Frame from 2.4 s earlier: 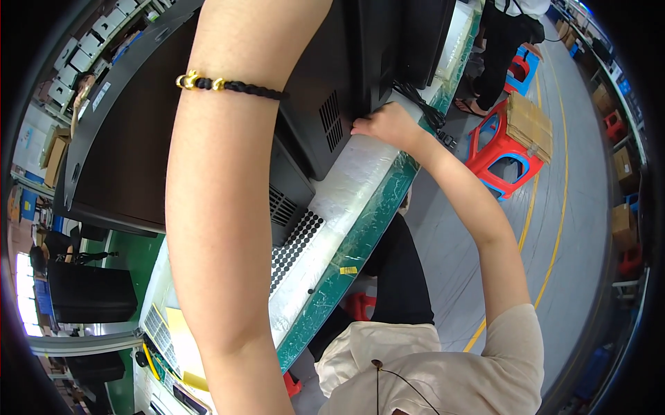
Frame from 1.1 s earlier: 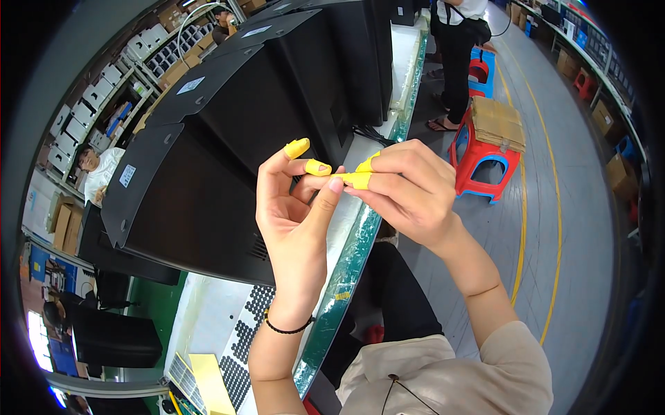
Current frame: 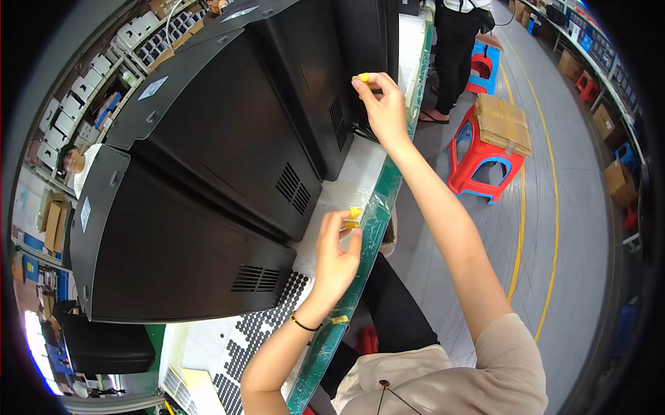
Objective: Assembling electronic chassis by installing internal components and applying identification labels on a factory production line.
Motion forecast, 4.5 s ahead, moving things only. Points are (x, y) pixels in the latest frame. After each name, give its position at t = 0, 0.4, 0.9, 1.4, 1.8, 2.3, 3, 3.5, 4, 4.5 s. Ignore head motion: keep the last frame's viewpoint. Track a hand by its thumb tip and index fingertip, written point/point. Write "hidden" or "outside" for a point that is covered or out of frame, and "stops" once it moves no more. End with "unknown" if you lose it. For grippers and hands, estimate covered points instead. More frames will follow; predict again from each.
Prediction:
black chassis with power cord: (58, 213) (58, 213) (58, 213) (58, 213) (58, 213) (58, 213) (58, 213) (58, 213) (58, 213) (114, 199)
left hand: (357, 230)/(355, 215) (364, 245)/(362, 232) (368, 248)/(367, 237) (368, 247)/(369, 237) (370, 247)/(369, 236) (380, 260)/(388, 250) (442, 333)/(460, 300) (447, 343)/(448, 314) (318, 374)/(316, 338) (141, 349)/(131, 341)
right hand: (356, 83)/(357, 82) (349, 81)/(352, 79) (345, 82)/(345, 76) (347, 80)/(339, 79) (349, 83)/(342, 79) (377, 122)/(377, 113) (179, 89)/(164, 80) (178, 86)/(172, 84) (107, 111)/(107, 113) (95, 172)/(119, 152)

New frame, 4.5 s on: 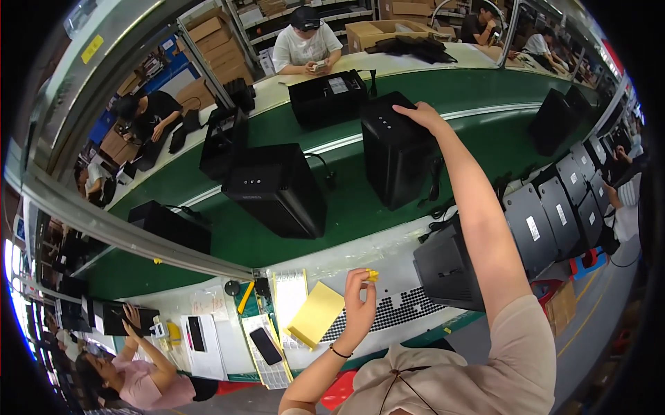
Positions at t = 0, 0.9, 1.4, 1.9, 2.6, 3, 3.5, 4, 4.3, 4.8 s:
black chassis with power cord: (398, 150) (378, 232) (411, 279) (375, 305) (379, 293) (379, 296) (375, 303) stops
left hand: (372, 283)/(372, 275) (389, 268)/(386, 251) (344, 251)/(354, 233) (316, 269)/(331, 254) (344, 334)/(339, 322) (319, 318)/(315, 305) (340, 325)/(340, 315) (336, 323)/(338, 315) (307, 283)/(303, 283) (333, 266)/(329, 269)
right hand: (394, 109)/(412, 111) (390, 287)/(414, 269) (472, 293)/(436, 279) (415, 278)/(396, 256) (409, 312)/(409, 302) (406, 310)/(405, 302) (401, 307)/(398, 298) (398, 304)/(396, 294) (398, 305)/(393, 294) (412, 310)/(414, 298)

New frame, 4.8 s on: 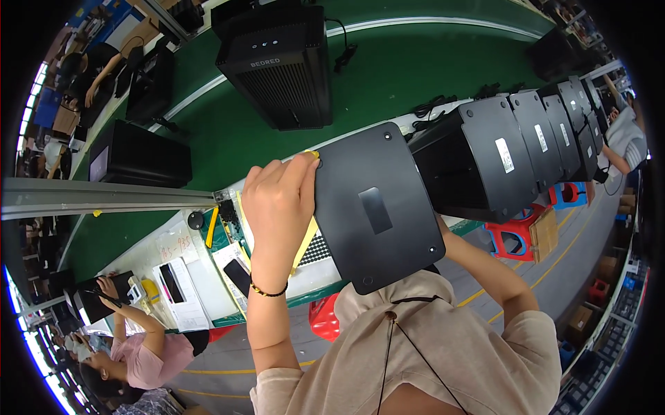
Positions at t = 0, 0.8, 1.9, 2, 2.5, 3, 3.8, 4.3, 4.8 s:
yellow label backing sheet: (303, 241) (303, 241) (303, 241) (303, 241) (303, 241) (303, 241) (303, 241) (293, 235) (281, 238)
round black rubber pad: hidden hidden (383, 113) (384, 111) (389, 109) (410, 164) (434, 250) hidden hidden
left hand: (313, 162)/(307, 167) (309, 167)/(292, 156) (308, 216)/(275, 199) (322, 250)/(283, 229) (358, 289)/(364, 284) (357, 292)/(363, 289) (372, 275)/(320, 244) (282, 271)/(270, 274) (274, 260)/(274, 260)
right hand: (404, 221)/(405, 206) (399, 132)/(405, 124) (381, 135)/(386, 118) (384, 133)/(386, 116) (381, 133)/(384, 115) (399, 138)/(408, 120) (439, 252)/(440, 249) (438, 245)/(440, 202) (442, 243)/(462, 207)

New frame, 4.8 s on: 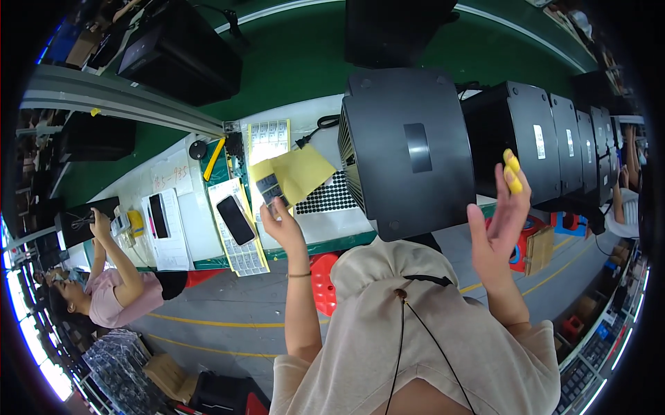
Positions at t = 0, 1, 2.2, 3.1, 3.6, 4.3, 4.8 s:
black chassis with power cord: (407, 151) (407, 151) (407, 151) (407, 151) (409, 154) (376, 69) (350, 2)
yellow label backing sheet: (291, 176) (369, 258) (382, 273) (378, 264) (301, 222) (309, 231) (309, 231)
silver identification label: hidden hidden (432, 144) (431, 138) outside stops
left hand: (277, 200)/(276, 201) (324, 254)/(333, 249) (352, 285)/(341, 277) (351, 271)/(349, 261) (274, 201)/(268, 191) (303, 84)/(299, 81) (295, 25)/(294, 28)
right hand: (476, 205)/(506, 169) (423, 272)/(434, 275) (421, 136)/(419, 97) (416, 146)/(414, 110) (449, 124)/(449, 93) (404, 18)/(408, 6) outside

